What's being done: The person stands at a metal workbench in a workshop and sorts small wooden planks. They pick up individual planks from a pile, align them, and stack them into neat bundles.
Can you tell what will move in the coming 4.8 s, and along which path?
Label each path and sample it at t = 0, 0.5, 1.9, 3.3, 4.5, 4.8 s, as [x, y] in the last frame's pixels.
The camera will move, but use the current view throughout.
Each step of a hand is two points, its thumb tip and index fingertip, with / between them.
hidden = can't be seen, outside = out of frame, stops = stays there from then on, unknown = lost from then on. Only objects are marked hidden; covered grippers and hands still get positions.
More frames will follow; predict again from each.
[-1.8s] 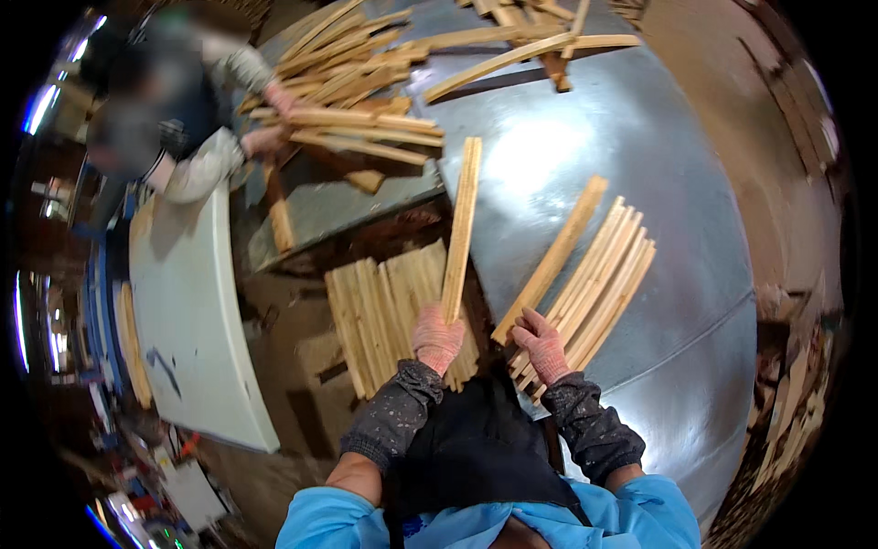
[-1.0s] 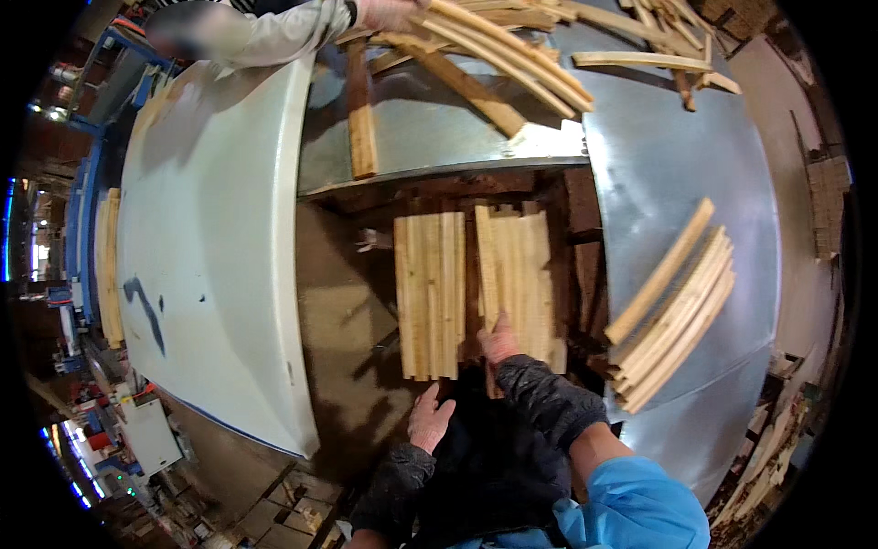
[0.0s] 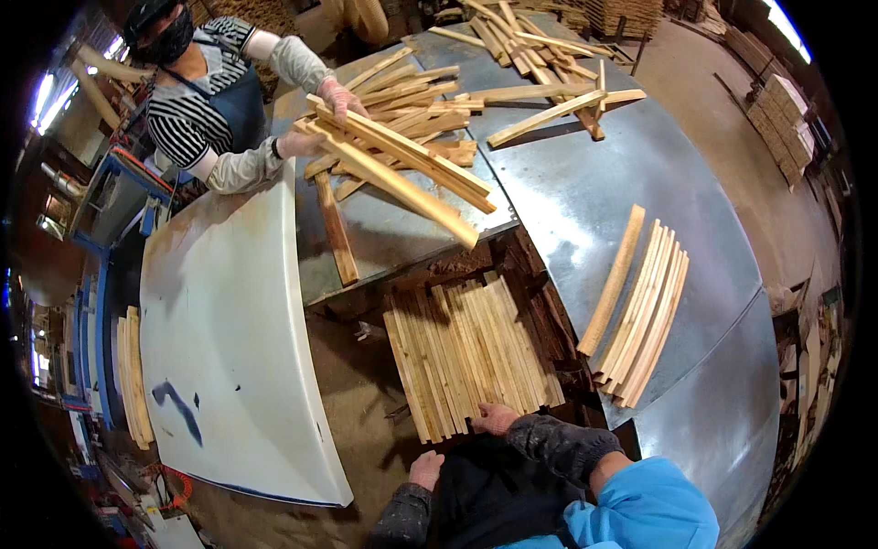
light wooden plank: [615, 281] [615, 281] [631, 291] [627, 289] [627, 276] [632, 276]
left hand: [441, 459]/[441, 459] [489, 432]/[481, 433] [587, 368]/[594, 344] [594, 353]/[588, 349] [589, 333]/[593, 341] [593, 329]/[608, 340]
right hand: [474, 421]/[482, 410] [571, 396]/[577, 379] [631, 360]/[641, 354] [631, 350]/[635, 343] stops

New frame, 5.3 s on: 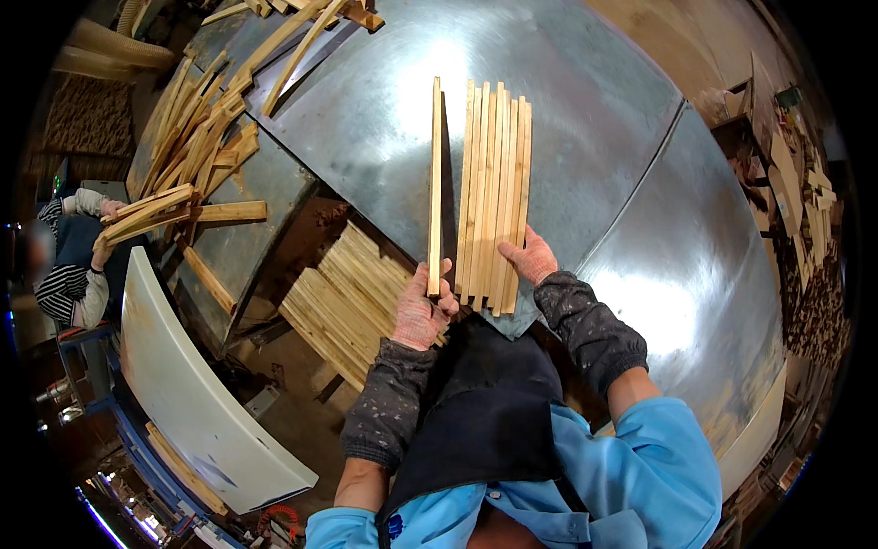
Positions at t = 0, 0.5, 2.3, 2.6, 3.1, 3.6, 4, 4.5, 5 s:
light wooden plank: [436, 185] [433, 184] [316, 295] [242, 327] [113, 309] [136, 341] [157, 335] [154, 347] [159, 437]
left hand: [419, 262]/[448, 265] [421, 259]/[453, 259] [390, 318]/[409, 322] [340, 326]/[366, 320] [226, 293]/[256, 273] [240, 305]/[271, 285] [257, 298]/[290, 281] [265, 318]/[295, 302] [260, 404]/[268, 375]
right hand: [503, 245]/[513, 228] [503, 244]/[513, 228] [510, 235]/[533, 210] [470, 278]/[484, 250] [456, 294]/[466, 270] [444, 303]/[450, 277] [447, 309]/[456, 281] [441, 318]/[447, 290] [430, 329]/[435, 301]

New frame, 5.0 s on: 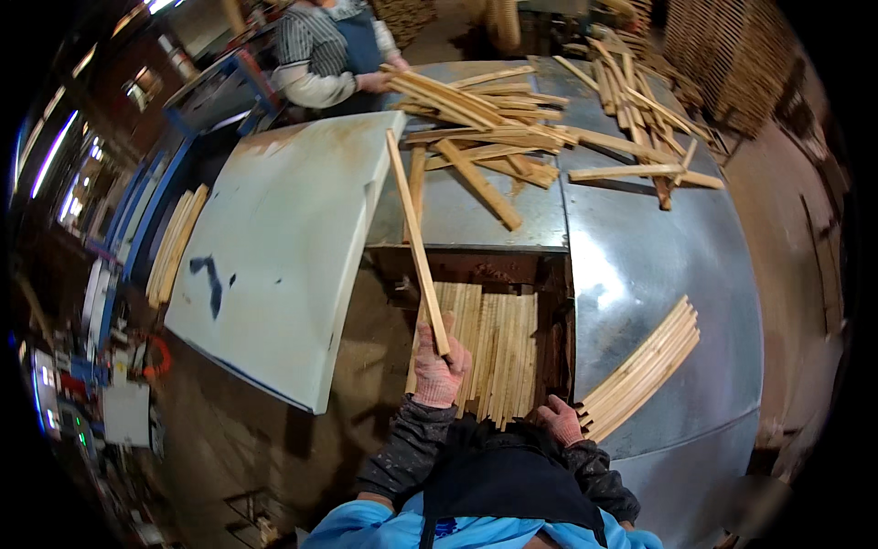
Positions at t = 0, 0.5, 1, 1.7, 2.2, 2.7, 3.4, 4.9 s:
light wooden plank: [416, 243] [333, 266] [325, 250] stops
left hand: [419, 327]/[455, 319] [356, 327]/[385, 316] [346, 313]/[373, 301] [458, 381]/[461, 388] [463, 396]/[458, 402] [443, 434]/[435, 435] [446, 413]/[441, 416] [462, 407]/[468, 418]
right hand: [540, 409]/[552, 396] [535, 411]/[545, 397] [530, 413]/[541, 401] [522, 411]/[536, 401] [543, 396]/[532, 407] [528, 413]/[536, 394] [531, 418]/[534, 410] [463, 437]/[470, 427]

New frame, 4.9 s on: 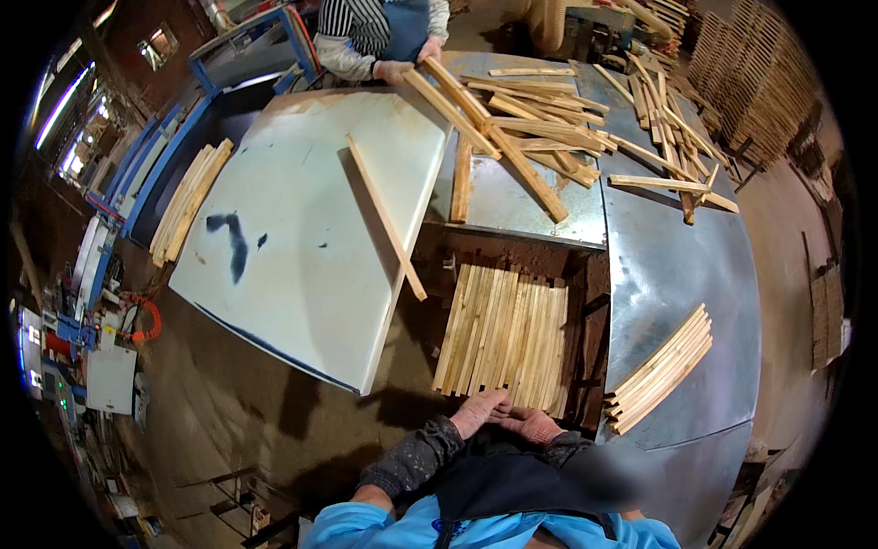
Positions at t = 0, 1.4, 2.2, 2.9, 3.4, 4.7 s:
left hand: [502, 393]/[506, 405] [283, 395]/[301, 396] [253, 355]/[271, 357] [247, 304]/[266, 307] [234, 296]/[255, 306] [276, 314]/[279, 325]
right hand: [503, 424]/[506, 414] [302, 403]/[315, 394] [265, 365]/[276, 365] [262, 319]/[272, 315] [270, 314]/[288, 319] [262, 308]/[285, 317]

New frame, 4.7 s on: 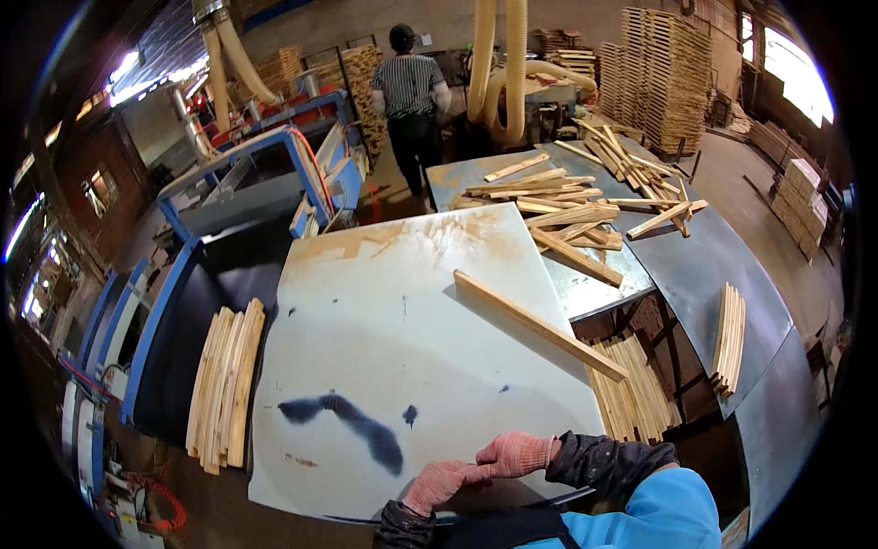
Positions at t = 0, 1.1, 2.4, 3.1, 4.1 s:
left hand: [487, 473]/[483, 483] [454, 453]/[468, 451] [479, 444]/[472, 429] [487, 457]/[471, 427] [451, 455]/[451, 434]
right hand: [471, 476]/[489, 472] [465, 440]/[461, 432] [451, 417]/[457, 431] [461, 375]/[467, 383] [467, 364]/[469, 362]

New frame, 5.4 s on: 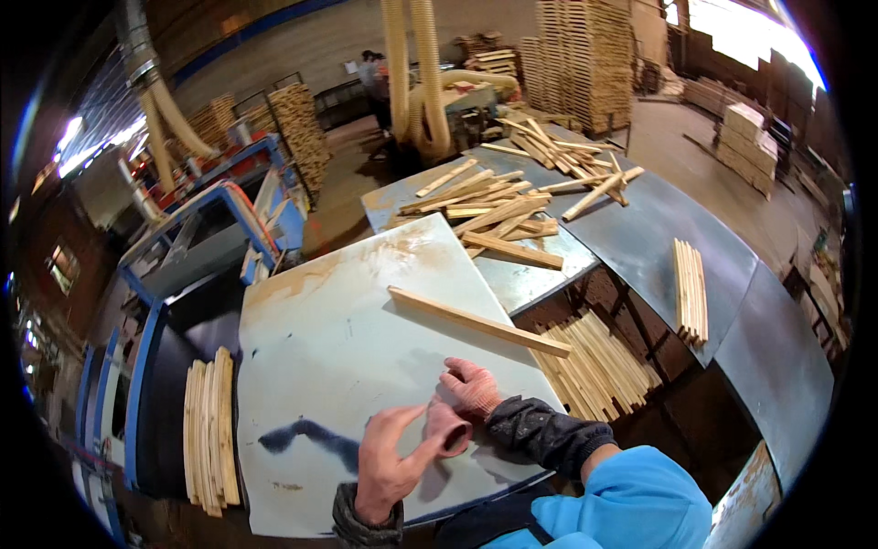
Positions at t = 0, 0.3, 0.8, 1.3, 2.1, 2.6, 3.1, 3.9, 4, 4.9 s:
pink knit work glove: [447, 423] [442, 419] [458, 428] [461, 434] stops
left hand: [434, 440]/[420, 414] [455, 513]/[487, 479] outside outside/[645, 543] [737, 347]/[736, 338] [685, 257]/[666, 238] [673, 164]/[662, 148] [677, 149]/[666, 139] [679, 156]/[669, 145] [672, 212]/[660, 196]
right hand: [442, 378]/[448, 363] [444, 392]/[447, 374] [452, 389]/[455, 374] [516, 419]/[511, 405] [677, 386]/[668, 388] [702, 338]/[697, 343] [703, 331]/[706, 335] [704, 330]/[702, 337] [705, 331]/[703, 337] [705, 330]/[711, 336]

